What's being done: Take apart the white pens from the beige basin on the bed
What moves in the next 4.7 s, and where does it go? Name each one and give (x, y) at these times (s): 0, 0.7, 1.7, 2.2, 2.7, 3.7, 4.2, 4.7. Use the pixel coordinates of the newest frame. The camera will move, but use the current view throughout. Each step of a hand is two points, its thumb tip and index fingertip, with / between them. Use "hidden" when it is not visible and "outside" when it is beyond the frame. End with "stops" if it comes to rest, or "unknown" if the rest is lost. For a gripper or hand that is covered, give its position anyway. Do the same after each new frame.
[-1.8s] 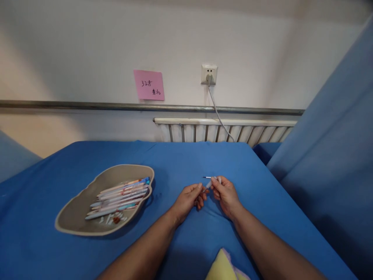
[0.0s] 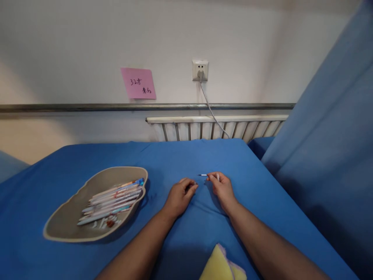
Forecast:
translucent pen front barrel: (196, 184) (198, 187) (196, 187) (206, 181) stops
white pen rear barrel: (217, 177) (210, 182) (205, 185) (215, 172) (209, 174) (209, 175) (211, 181) (211, 181)
left hand: (198, 186)/(198, 188) (201, 191)/(200, 193) (197, 184)/(195, 184) (196, 185)/(196, 182) (197, 187)/(198, 186) (198, 189)/(200, 188) (203, 202)/(205, 198) outside/(225, 269)
right hand: (209, 174)/(208, 176) (200, 183)/(202, 187) (199, 186)/(200, 187) (215, 176)/(212, 172) (213, 181)/(209, 175) (212, 179)/(209, 173) (223, 175)/(222, 171) (236, 216)/(232, 209)

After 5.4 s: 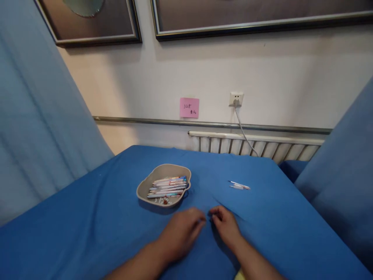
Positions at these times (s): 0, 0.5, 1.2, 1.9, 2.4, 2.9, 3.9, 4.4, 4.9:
translucent pen front barrel: (237, 187) (237, 187) (230, 170) (232, 171) (235, 168) stops
white pen rear barrel: (242, 187) (242, 187) (239, 177) (236, 169) stops
thin white pen refill: (238, 184) (238, 184) (232, 167) (236, 165) stops
right hand: (210, 211)/(209, 210) (226, 200)/(222, 195) (235, 170)/(232, 170) (236, 177)/(232, 170) (229, 182)/(226, 187) (233, 179)/(231, 186) stops

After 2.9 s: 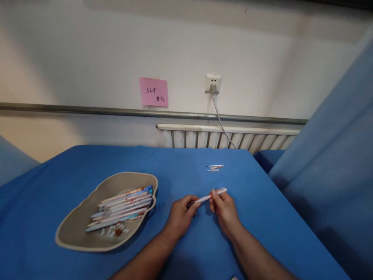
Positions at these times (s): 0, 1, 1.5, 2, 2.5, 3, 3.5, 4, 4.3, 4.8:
white pen rear barrel with red print: (219, 192) (219, 194) (220, 194) (219, 193) (223, 191) (223, 190) (229, 191) (233, 190) stops
translucent pen front barrel: (202, 200) (201, 203) (201, 203) (203, 202) (201, 202) (195, 197) stops
thin white pen refill: hidden hidden hidden hidden (209, 197) (204, 192) (211, 194) (218, 189) stops
left hand: (201, 204)/(201, 205) (199, 200)/(202, 207) (203, 205)/(201, 203) (201, 203)/(201, 209) (198, 199)/(200, 212) (199, 197)/(197, 202) (200, 201)/(198, 200) (198, 200)/(198, 196) (199, 202)/(199, 197) (199, 201)/(199, 199)
right hand: (212, 191)/(211, 198) (214, 192)/(212, 198) (215, 191)/(213, 196) (214, 191)/(212, 197) (218, 188)/(215, 193) (218, 188)/(215, 191) (222, 187)/(222, 193) (227, 186)/(227, 191) stops

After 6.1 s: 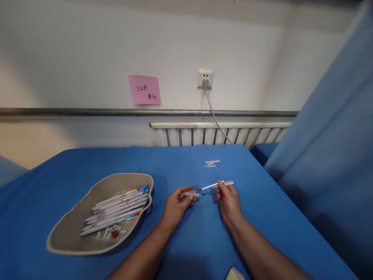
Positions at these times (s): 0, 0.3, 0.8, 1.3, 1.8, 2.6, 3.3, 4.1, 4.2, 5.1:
white pen rear barrel with red print: (227, 184) (227, 184) (227, 184) (227, 184) (229, 184) (230, 186) (228, 186) (219, 187) (219, 187) (221, 179)
translucent pen front barrel: (192, 194) (192, 195) (193, 196) (193, 195) (194, 196) (189, 204) (189, 205) (196, 196) (196, 195) (205, 175)
thin white pen refill: (210, 186) (210, 187) (211, 187) (211, 188) (215, 184) (215, 186) (214, 187) (204, 190) (204, 190) (211, 172)
left hand: (196, 196)/(192, 190) (195, 195)/(189, 194) (196, 198)/(191, 194) (197, 197)/(192, 191) (195, 197)/(191, 193) (187, 206)/(192, 197) (186, 206)/(192, 197) (195, 198)/(193, 193) (194, 197)/(192, 193) (207, 172)/(205, 173)
right hand: (218, 181)/(219, 186) (219, 181)/(220, 186) (218, 182)/(220, 186) (218, 182)/(220, 187) (222, 181)/(224, 186) (222, 183)/(223, 187) (221, 183)/(222, 187) (212, 186)/(213, 189) (213, 186)/(212, 189) (219, 176)/(219, 180)

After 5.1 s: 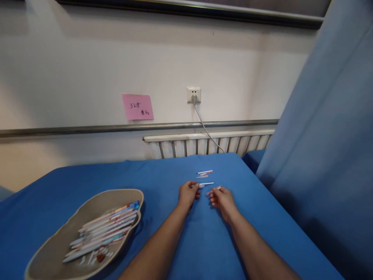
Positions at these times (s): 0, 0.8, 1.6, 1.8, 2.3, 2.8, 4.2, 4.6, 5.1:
white pen rear barrel with red print: (213, 191) (206, 183) stops
translucent pen front barrel: (199, 187) (198, 190) (205, 188) stops
left hand: (200, 184)/(199, 185) (197, 192)/(198, 186) (200, 189)/(205, 185) (201, 188)/(205, 183) (193, 235)/(197, 221) outside/(87, 268) (199, 220)/(198, 226) (196, 221)/(193, 223) (196, 217)/(193, 223)
right hand: (211, 187)/(212, 191) (209, 191)/(206, 184) (213, 186)/(207, 180) (212, 186)/(208, 180) (218, 190)/(214, 186) (197, 240)/(195, 232) (210, 211)/(208, 212) (215, 207)/(213, 208) (216, 204)/(215, 201)

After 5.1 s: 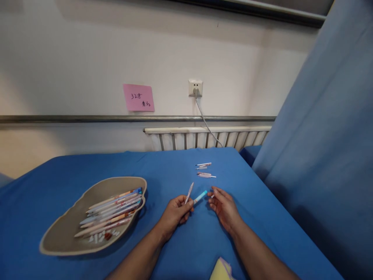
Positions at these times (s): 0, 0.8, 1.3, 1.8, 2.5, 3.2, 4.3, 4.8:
pale pen with turquoise end: (198, 199) (199, 201) (204, 202) (206, 200) (208, 200) (210, 199) (207, 200) (208, 201)
slim pinkish-white pen: (189, 194) (190, 198) (195, 199) (193, 200) (194, 199) (195, 198) (200, 223) (200, 223)
small brown pen topper: (211, 194) (217, 187) stops
left hand: (195, 201)/(192, 207) (200, 209)/(195, 207) (199, 205)/(194, 213) (200, 207)/(192, 212) (200, 207)/(195, 214) (195, 204)/(195, 203) (199, 208)/(199, 213) (202, 209)/(199, 218)
right hand: (214, 190)/(213, 189) (203, 200)/(202, 201) (207, 197)/(206, 200) (210, 195)/(208, 198) (206, 199)/(205, 203) (211, 193)/(210, 197) (209, 195)/(206, 199) (209, 197)/(208, 200)

